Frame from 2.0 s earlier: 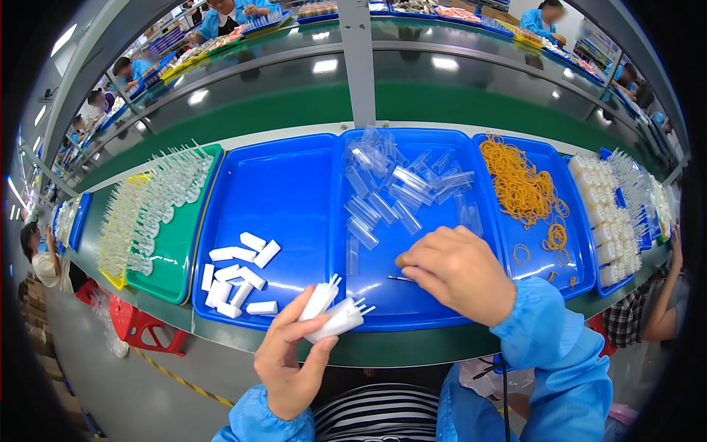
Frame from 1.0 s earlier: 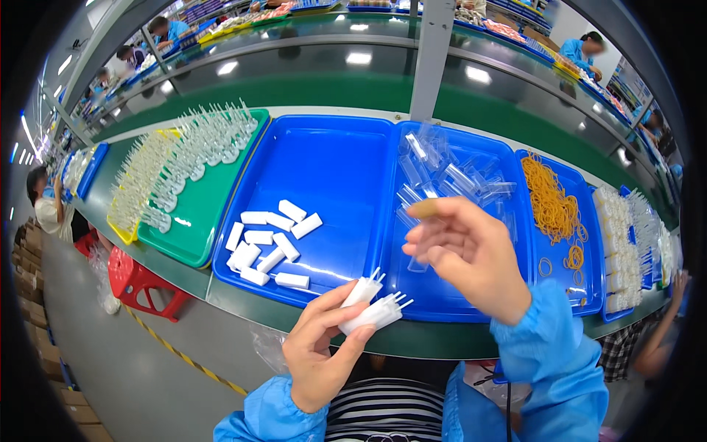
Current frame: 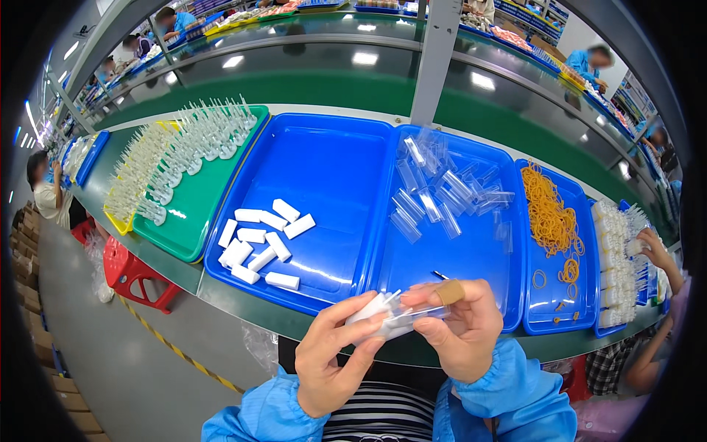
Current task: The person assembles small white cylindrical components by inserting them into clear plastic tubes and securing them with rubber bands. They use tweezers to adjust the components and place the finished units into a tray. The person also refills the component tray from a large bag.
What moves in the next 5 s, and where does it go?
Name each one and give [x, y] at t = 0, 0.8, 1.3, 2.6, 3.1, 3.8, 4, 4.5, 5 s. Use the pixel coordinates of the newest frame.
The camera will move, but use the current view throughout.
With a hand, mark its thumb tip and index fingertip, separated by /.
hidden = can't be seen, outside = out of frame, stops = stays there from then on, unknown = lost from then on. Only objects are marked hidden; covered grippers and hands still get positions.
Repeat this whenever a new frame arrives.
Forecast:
bundle of white components: [380, 315] [376, 312] [392, 323] [365, 311] [363, 309] [366, 312] [363, 309] [382, 314] [393, 330]
clear plastic tube: [416, 318] [403, 315] [404, 333] hidden hidden hidden hidden hidden hidden
clear plastic tube: hidden hidden hidden [408, 279] [397, 292] [401, 319] [398, 310] [408, 312] [405, 342]
left hand: [380, 338]/[378, 318] [383, 334]/[379, 306] [382, 357]/[364, 329] [364, 337]/[357, 312] [365, 335]/[358, 310] [368, 330]/[366, 311] [370, 332]/[367, 308] [371, 344]/[354, 322] [383, 358]/[379, 321]
right hand: [410, 328]/[429, 295] [401, 316]/[406, 293] [407, 341]/[417, 303] [410, 270]/[422, 231] [393, 301]/[406, 264] [391, 330]/[414, 300] [394, 317]/[414, 292] [409, 319]/[422, 283] [408, 357]/[412, 325]

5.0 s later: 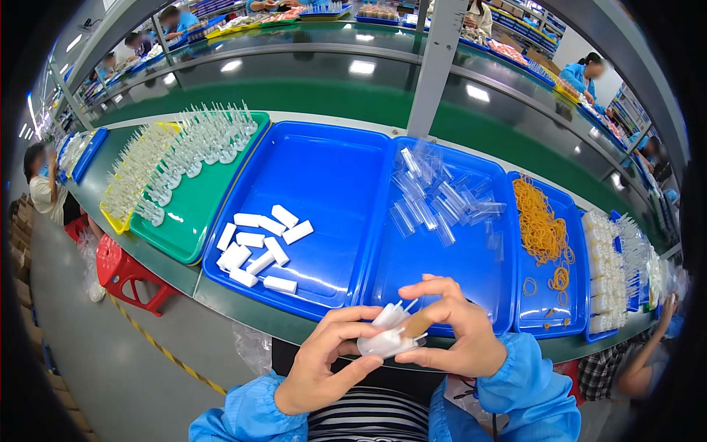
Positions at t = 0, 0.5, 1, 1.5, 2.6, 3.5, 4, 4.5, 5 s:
bundle of white components: [389, 333] [375, 326] [368, 322] [363, 324] [378, 330] [370, 321] [366, 320] stops
clear plastic tube: hidden hidden [400, 292] [390, 319] [392, 336] hidden hidden hidden hidden
clear plastic tube: hidden hidden hidden hidden hidden hidden [403, 290] [398, 324] [387, 321]
left hand: [378, 360]/[375, 324] [367, 347]/[367, 317] [365, 342]/[361, 318] [361, 339]/[358, 322] [367, 359]/[355, 344] [367, 345]/[366, 316] [363, 341]/[361, 314] [365, 342]/[363, 319] [370, 340]/[364, 315]
right hand: [403, 359]/[407, 328] [404, 232]/[400, 207] [397, 296]/[414, 259] [383, 324]/[410, 298] [389, 343]/[404, 307] [411, 233]/[404, 211] [393, 296]/[407, 258] [383, 332]/[410, 301] [389, 324]/[403, 297]

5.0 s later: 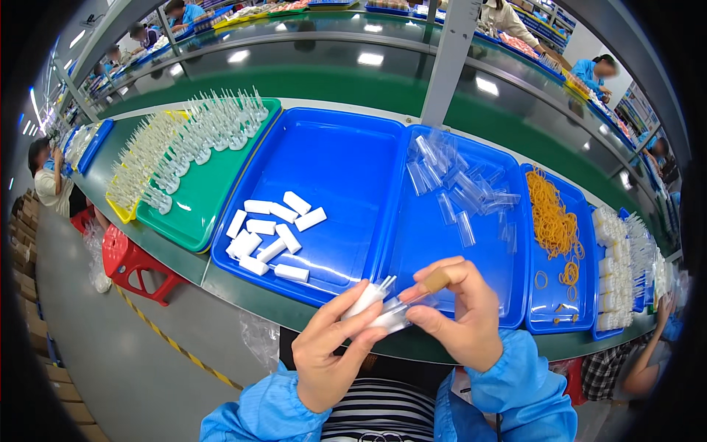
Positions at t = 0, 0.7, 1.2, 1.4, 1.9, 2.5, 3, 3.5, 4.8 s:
bundle of white components: [378, 308] [395, 311] [385, 313] [392, 315] [387, 314] [384, 315] [383, 311] [387, 301] [401, 324]
clear plastic tube: [402, 311] [410, 322] hidden hidden hidden hidden hidden hidden hidden
clear plastic tube: hidden [468, 225] [468, 225] [470, 226] [425, 292] [416, 324] [411, 306] [402, 301] hidden
left hand: [384, 330]/[379, 304] [382, 344]/[366, 311] [378, 338]/[378, 306] [382, 337]/[387, 308] [384, 335]/[385, 306] [380, 331]/[381, 311] [379, 327]/[380, 301] [390, 335]/[380, 289] [393, 334]/[381, 284]
right hand: [405, 314]/[419, 287] [407, 332]/[417, 296] [453, 246]/[465, 220] [467, 244]/[474, 221] [424, 301]/[431, 260] [408, 335]/[432, 311] [401, 319]/[413, 285] [392, 330]/[407, 262] [403, 350]/[405, 291]

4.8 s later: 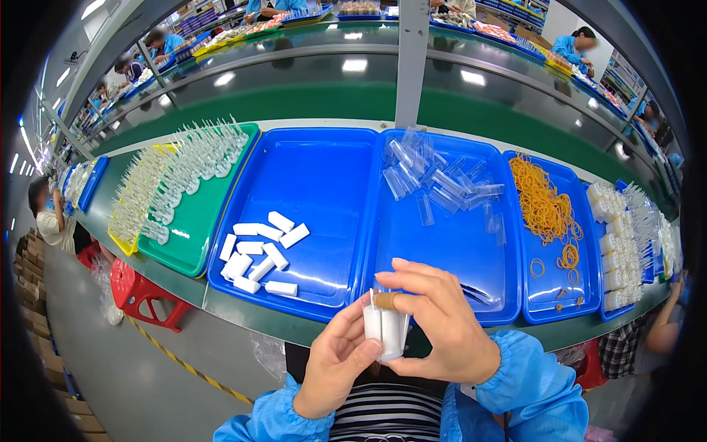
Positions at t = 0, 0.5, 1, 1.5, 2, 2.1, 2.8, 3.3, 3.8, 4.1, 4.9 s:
bundle of white components: [386, 329] [385, 338] [403, 353] [389, 341] [390, 351] [393, 348] [376, 284] [357, 301] [418, 375] [408, 333] [418, 345]
yellow rubber band: hidden hidden hidden [559, 256] [560, 258] [564, 260] [441, 304] [425, 273] [474, 282] [423, 319] hidden
left hand: [379, 340]/[367, 292] [379, 348]/[389, 317] [432, 377]/[432, 347] [427, 356]/[421, 342] [426, 367]/[418, 353] [426, 367]/[416, 353] [426, 289]/[407, 279] [404, 323]/[384, 307] [454, 365]/[445, 335] [429, 336]/[431, 276] [415, 335]/[421, 267]
right hand: [391, 354]/[381, 298] [386, 363]/[377, 307] [433, 374]/[434, 310] [560, 257]/[565, 253] [564, 263]/[568, 260] [567, 262]/[571, 258] [477, 323]/[474, 305] [455, 327]/[453, 280] [477, 281]/[478, 192] [426, 360]/[444, 284] [410, 373]/[427, 305]

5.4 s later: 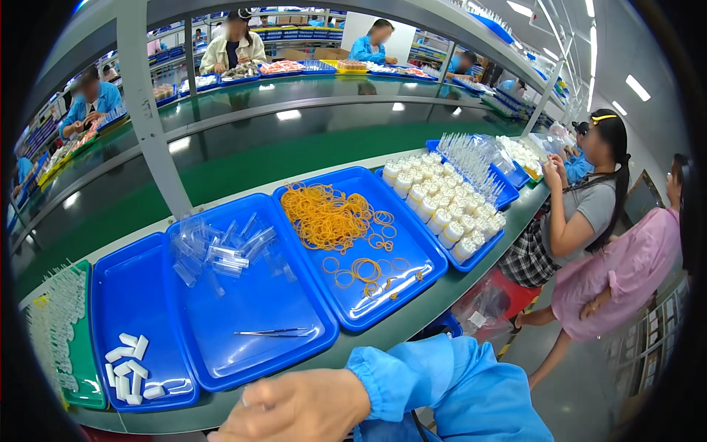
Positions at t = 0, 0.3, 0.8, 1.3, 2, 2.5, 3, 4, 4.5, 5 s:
bundle of white components: [240, 404] [233, 408] [247, 391] [247, 393] [244, 386] [240, 386] [410, 224] [493, 226] stops
yellow rubber band: hidden [218, 393] [242, 395] [254, 390] [257, 380] [249, 382] hidden hidden hidden hidden
left hand: [223, 397]/[256, 398] [278, 405]/[197, 354] [273, 381]/[219, 336] [221, 379]/[259, 362] [264, 409]/[234, 373] [262, 406]/[227, 384] [232, 401]/[206, 375] [233, 387]/[228, 373] [240, 389]/[236, 376] unknown
right hand: outside [270, 419]/[219, 350] [264, 411]/[231, 368] [277, 416]/[227, 362] [278, 386]/[252, 352] [263, 388]/[241, 357] [425, 247]/[438, 212] [495, 227]/[500, 212] [487, 223]/[488, 216] [491, 219]/[489, 211]

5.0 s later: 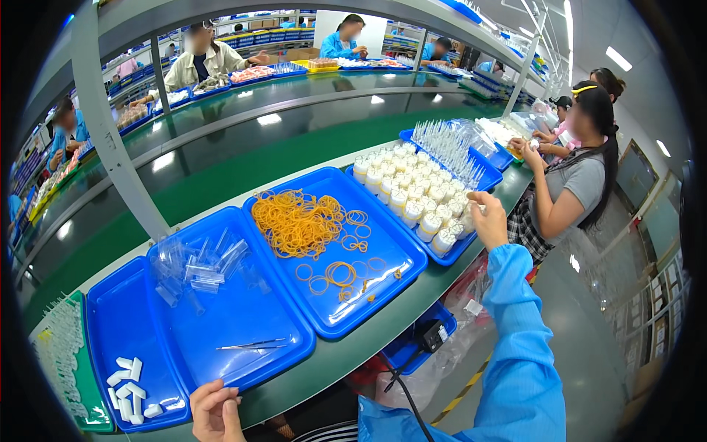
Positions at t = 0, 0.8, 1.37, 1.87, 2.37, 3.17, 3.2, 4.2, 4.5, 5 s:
bundle of white components: [470, 217] [470, 217] [477, 209] [447, 185] hidden hidden hidden hidden hidden hidden
blue tray of banded white bundles: [419, 197] [418, 197] [420, 196] [382, 170] [306, 125] [58, 278] stops
right hand: [474, 206]/[471, 197] [453, 247]/[462, 245] [467, 236]/[468, 241] [430, 212]/[435, 211] [351, 151]/[357, 151] [230, 232]/[226, 227] [220, 262]/[214, 256] [216, 438]/[194, 429] [222, 425]/[192, 419] outside

